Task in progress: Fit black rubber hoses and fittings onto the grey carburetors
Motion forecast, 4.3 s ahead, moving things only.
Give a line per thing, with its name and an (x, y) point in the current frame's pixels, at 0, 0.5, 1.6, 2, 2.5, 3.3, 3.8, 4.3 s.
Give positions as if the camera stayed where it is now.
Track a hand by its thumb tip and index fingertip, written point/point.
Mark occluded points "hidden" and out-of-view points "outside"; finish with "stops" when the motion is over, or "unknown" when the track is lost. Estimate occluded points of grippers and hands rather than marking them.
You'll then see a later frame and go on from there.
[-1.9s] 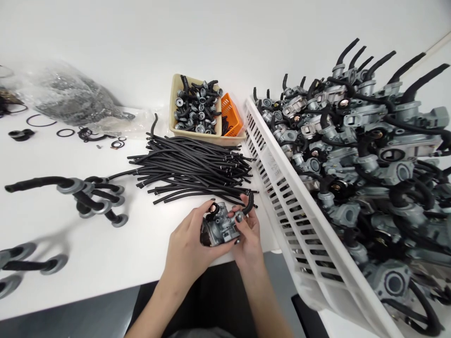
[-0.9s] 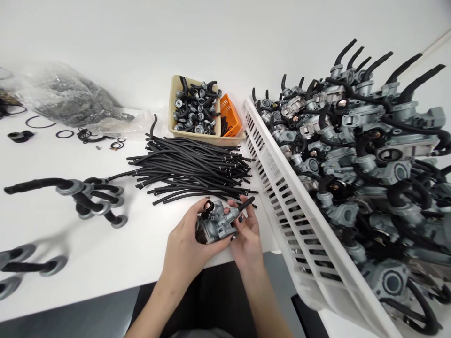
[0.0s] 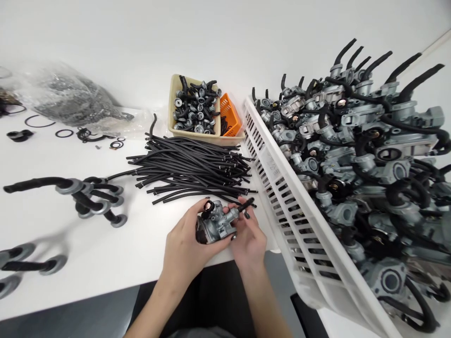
grey carburetor: (215, 223) (216, 224) (216, 224) (217, 225) (215, 224) (215, 227) (223, 236) (227, 244)
metal cap fitting with black rubber elbow: (242, 207) (241, 207) (244, 209) (245, 211) (243, 209) (245, 213) (250, 227) (248, 236)
left hand: (221, 231)/(207, 202) (221, 231)/(207, 202) (222, 230)/(208, 201) (222, 231)/(208, 203) (222, 231)/(206, 203) (224, 232)/(208, 204) (229, 243)/(222, 220) (235, 257)/(230, 229)
right hand: (242, 213)/(241, 200) (236, 215)/(241, 199) (239, 216)/(240, 200) (233, 216)/(240, 199) (237, 215)/(239, 198) (247, 215)/(249, 206) (257, 224)/(259, 242) (251, 229)/(259, 250)

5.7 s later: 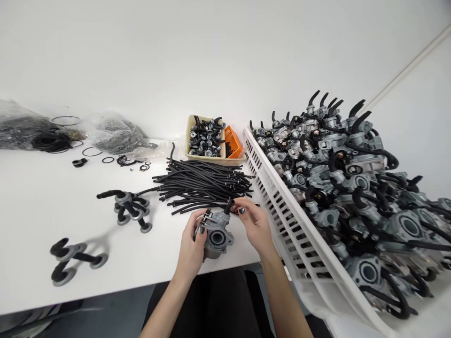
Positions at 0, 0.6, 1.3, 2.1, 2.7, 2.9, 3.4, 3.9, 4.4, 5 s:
grey carburetor: (216, 235) (213, 232) (212, 235) (192, 243) (188, 241) (187, 240) (188, 240) (189, 237) (193, 236) (196, 237)
metal cap fitting with black rubber elbow: (228, 207) (224, 206) (210, 206) (183, 211) (177, 209) (177, 207) (177, 206) (177, 205) (184, 207) (188, 208)
long black rubber hose: hidden hidden hidden (209, 181) (242, 187) (284, 213) (286, 230) (276, 250) (273, 247) (274, 241)
left hand: (206, 222)/(210, 213) (202, 219)/(206, 211) (179, 232)/(188, 217) (169, 224)/(186, 214) (168, 221)/(187, 213) (169, 221)/(187, 212) (168, 221)/(188, 212) (168, 222)/(185, 213) (170, 222)/(184, 217) (172, 221)/(187, 215)
right hand: (239, 206)/(229, 204) (227, 205)/(218, 205) (200, 257)/(216, 215) (204, 181)/(199, 173) (241, 179)/(227, 180) (263, 204)/(256, 198) (254, 218)/(251, 219) (237, 246)/(233, 251) (230, 244)/(226, 252) (224, 239)/(218, 253)

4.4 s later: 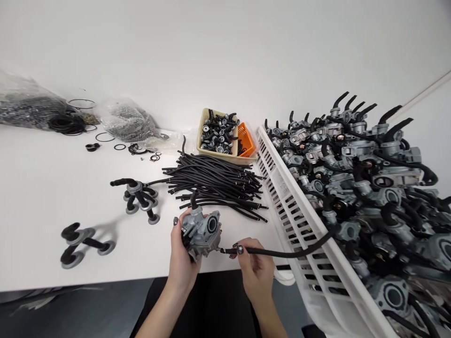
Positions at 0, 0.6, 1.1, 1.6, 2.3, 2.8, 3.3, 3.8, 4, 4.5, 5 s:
grey carburetor: (202, 233) (205, 234) (206, 233) (205, 234) (214, 249) (218, 264) (221, 264) (215, 239) (210, 234) (206, 233) (205, 235)
metal cap fitting with black rubber elbow: (195, 202) (198, 203) (204, 204) (199, 202) (215, 214) (225, 228) (229, 231) (216, 207) (212, 206) (207, 208) (207, 210)
long black rubber hose: (288, 254) (288, 249) (285, 250) (282, 240) (232, 223) (207, 227) (189, 241) (215, 258) (222, 255) stops
left hand: (180, 216)/(193, 212) (182, 216)/(196, 211) (185, 217)/(197, 211) (182, 215)/(195, 212) (198, 216)/(216, 214) (205, 227)/(213, 235) (209, 221)/(227, 225) (213, 228)/(211, 212) (213, 228)/(204, 214) (208, 231)/(196, 214) (207, 234)/(195, 216)
right hand: (240, 246)/(235, 254) (234, 239)/(227, 254) (226, 245)/(214, 243) (237, 243)/(240, 243) (226, 249)/(231, 221) (228, 291)/(224, 228) (238, 292)/(222, 229) (248, 248)/(241, 234) (237, 272)/(231, 262) (235, 265)/(224, 260) (239, 257)/(227, 260)

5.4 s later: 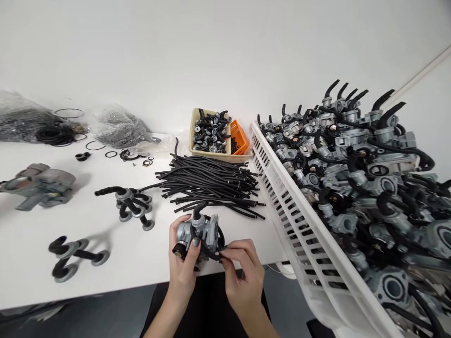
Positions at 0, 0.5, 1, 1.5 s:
long black rubber hose: (212, 254) (210, 248) (210, 244) (206, 262)
left hand: (195, 235)/(187, 218) (199, 231)/(192, 217) (198, 229)/(191, 216) (184, 222)/(204, 218)
right hand: (228, 256)/(220, 254) (213, 251)/(220, 217) (214, 241)/(219, 217) (242, 221)/(233, 208)

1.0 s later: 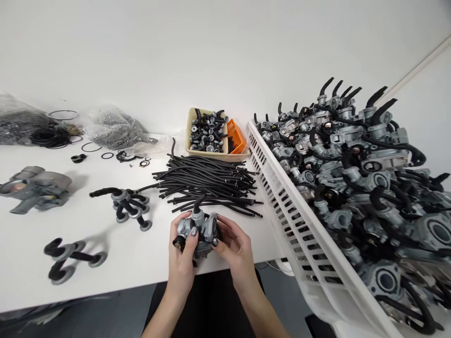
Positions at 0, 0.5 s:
grey carburetor: (197, 235) (195, 245)
long black rubber hose: (207, 243) (203, 260)
left hand: (195, 228)/(189, 215) (180, 221)/(201, 217)
right hand: (210, 240)/(216, 216) (238, 219)/(230, 207)

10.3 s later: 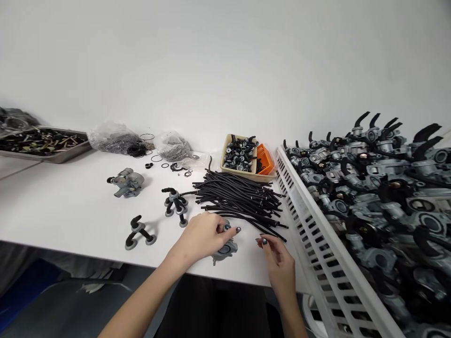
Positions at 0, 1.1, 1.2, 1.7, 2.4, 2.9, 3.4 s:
grey carburetor: (223, 244) (222, 253) (223, 255) (223, 267) (219, 268) (225, 259) (226, 251)
left hand: (235, 227)/(215, 237) (222, 262)/(221, 234) (220, 257)/(223, 238) (209, 262)/(213, 278) (207, 261)/(216, 261) (216, 256)/(226, 248) (233, 266)/(219, 229)

